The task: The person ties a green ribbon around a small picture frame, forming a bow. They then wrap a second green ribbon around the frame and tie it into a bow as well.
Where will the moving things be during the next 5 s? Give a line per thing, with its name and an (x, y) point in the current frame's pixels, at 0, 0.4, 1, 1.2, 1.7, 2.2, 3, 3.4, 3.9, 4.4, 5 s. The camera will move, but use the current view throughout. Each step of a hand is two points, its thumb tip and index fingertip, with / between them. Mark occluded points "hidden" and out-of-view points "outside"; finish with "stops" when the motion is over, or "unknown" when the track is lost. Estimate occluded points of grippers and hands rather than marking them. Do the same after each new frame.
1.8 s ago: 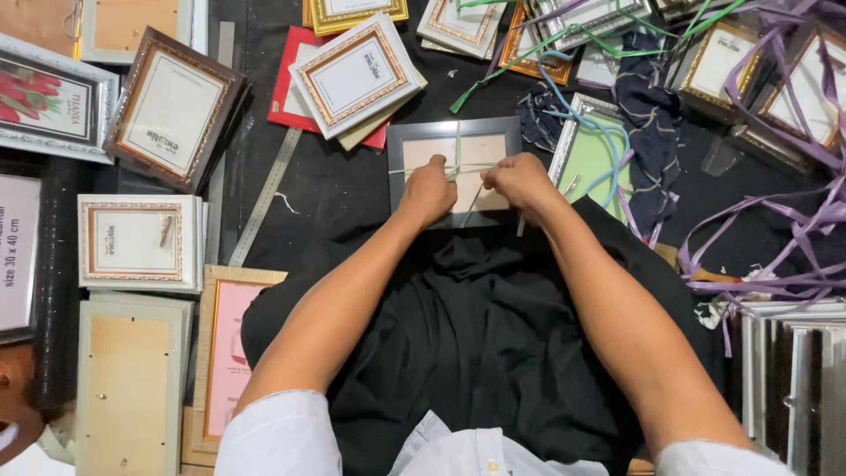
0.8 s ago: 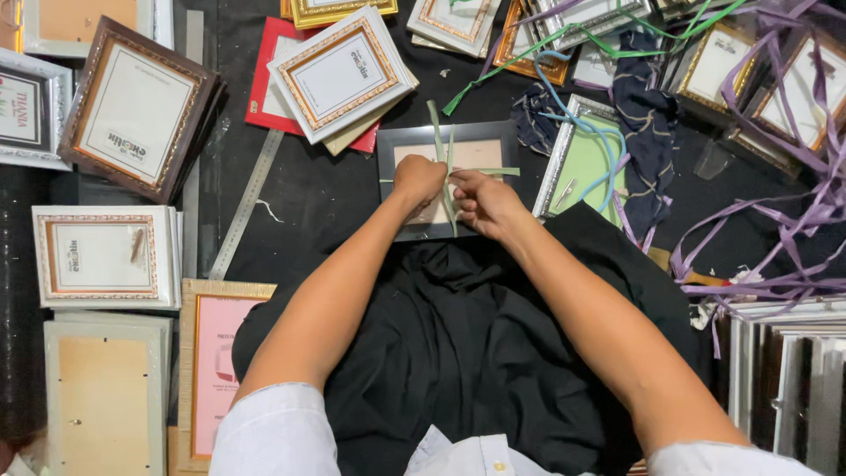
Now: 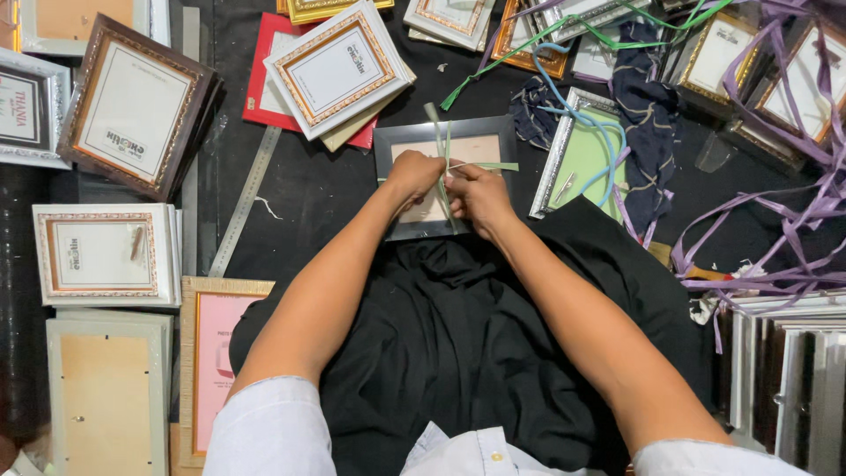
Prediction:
right hand: (446, 181)/(449, 164) (443, 184)/(441, 181) (443, 184)/(437, 173) (438, 185)/(433, 184) (481, 175)/(483, 175) (491, 181)/(500, 189) (476, 164)/(487, 178) (455, 176)/(481, 184) (458, 176)/(474, 179) (459, 173)/(473, 180) (457, 151)/(457, 169)

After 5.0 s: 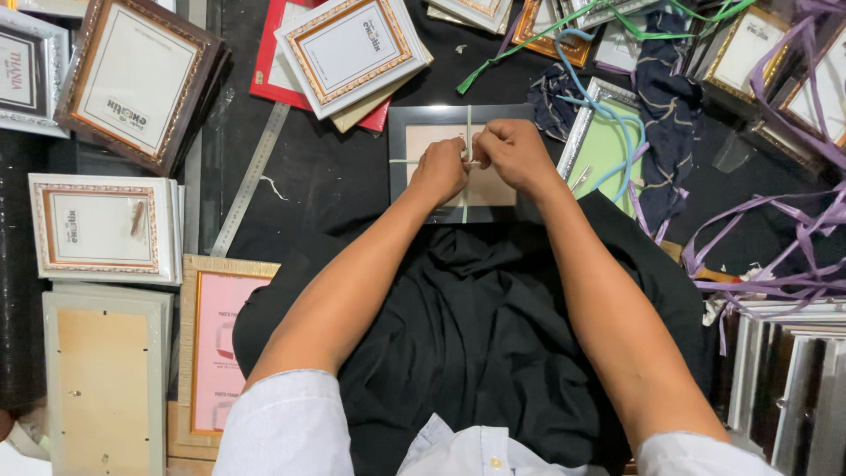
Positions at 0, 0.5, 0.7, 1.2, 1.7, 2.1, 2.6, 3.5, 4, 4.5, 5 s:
right hand: (478, 137)/(477, 156) (491, 110)/(491, 99) (516, 139)/(546, 109) (479, 156)/(480, 150) (470, 160)/(468, 152) (475, 152)/(466, 147) (470, 174)/(469, 154) (501, 178)/(497, 160) (493, 166)/(481, 163) (489, 165)/(483, 164) (481, 176)/(483, 186)

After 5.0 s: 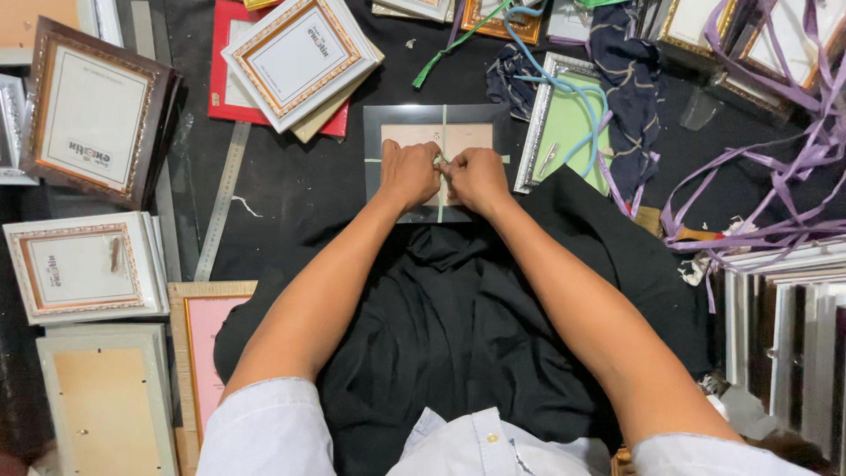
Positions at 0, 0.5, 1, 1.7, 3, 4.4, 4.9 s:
pale green ribbon: (443, 163) (441, 163) (442, 161) (438, 158) (436, 144) (434, 150) (434, 161)
left hand: (438, 165)/(435, 162) (437, 164)/(434, 162) (436, 165)/(433, 159) (430, 145)/(429, 143) (432, 145)/(438, 141) (435, 152)/(430, 150) (403, 152)/(399, 152)
right hand: (445, 167)/(449, 177) (455, 171)/(463, 176) (458, 160)/(455, 167) (454, 155)/(449, 160) (449, 139)/(445, 143) (445, 149)/(457, 129) (467, 138)/(462, 135)

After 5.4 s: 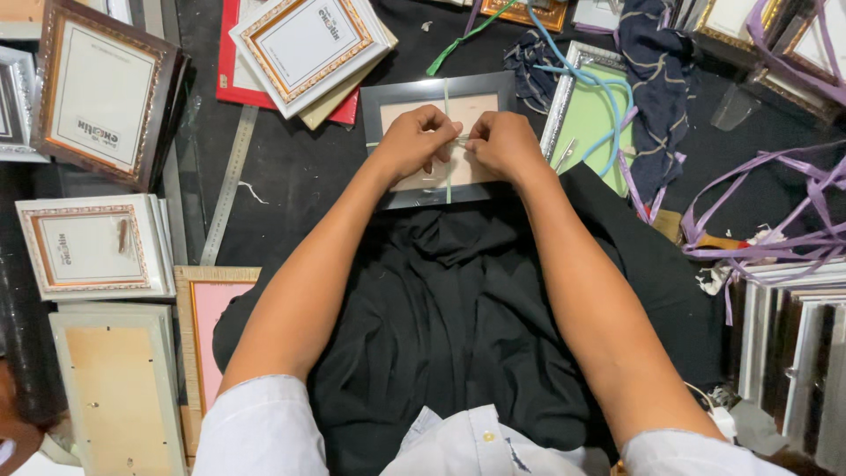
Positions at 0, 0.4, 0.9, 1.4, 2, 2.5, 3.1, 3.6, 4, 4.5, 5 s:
left hand: (458, 130)/(451, 134) (449, 114)/(438, 140) (445, 134)/(436, 131) (444, 129)/(440, 130) (433, 110)/(391, 117) (439, 124)/(440, 124) (439, 137)/(439, 134) (435, 138)/(434, 115) (431, 132)/(436, 112) (434, 144)/(431, 146) (420, 154)/(421, 149)
right hand: (471, 142)/(473, 140) (469, 142)/(478, 151) (481, 130)/(486, 135) (455, 126)/(451, 117) (449, 133)/(449, 131) (455, 130)/(451, 127) (445, 130)/(439, 123) (449, 127)/(443, 119) (450, 132)/(444, 127) (453, 129)/(447, 130) (467, 132)/(466, 129)

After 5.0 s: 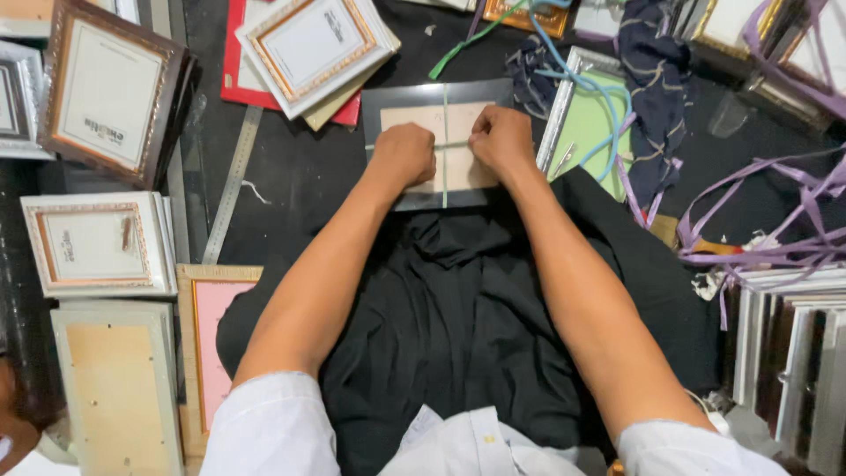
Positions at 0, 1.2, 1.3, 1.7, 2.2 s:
dark grey picture frame stack with beige center: (440, 145) (464, 137) (476, 142) (525, 192) outside
pale green ribbon: (447, 145) (464, 139) (475, 143) (527, 197) outside
left hand: (427, 162)/(428, 157) (393, 103)/(375, 131) (408, 93)/(393, 124) (474, 123)/(454, 116) (663, 426)/(667, 345)
right hand: (473, 142)/(473, 139) (514, 121)/(532, 122) (528, 140)/(550, 119) (584, 226)/(611, 197) outside

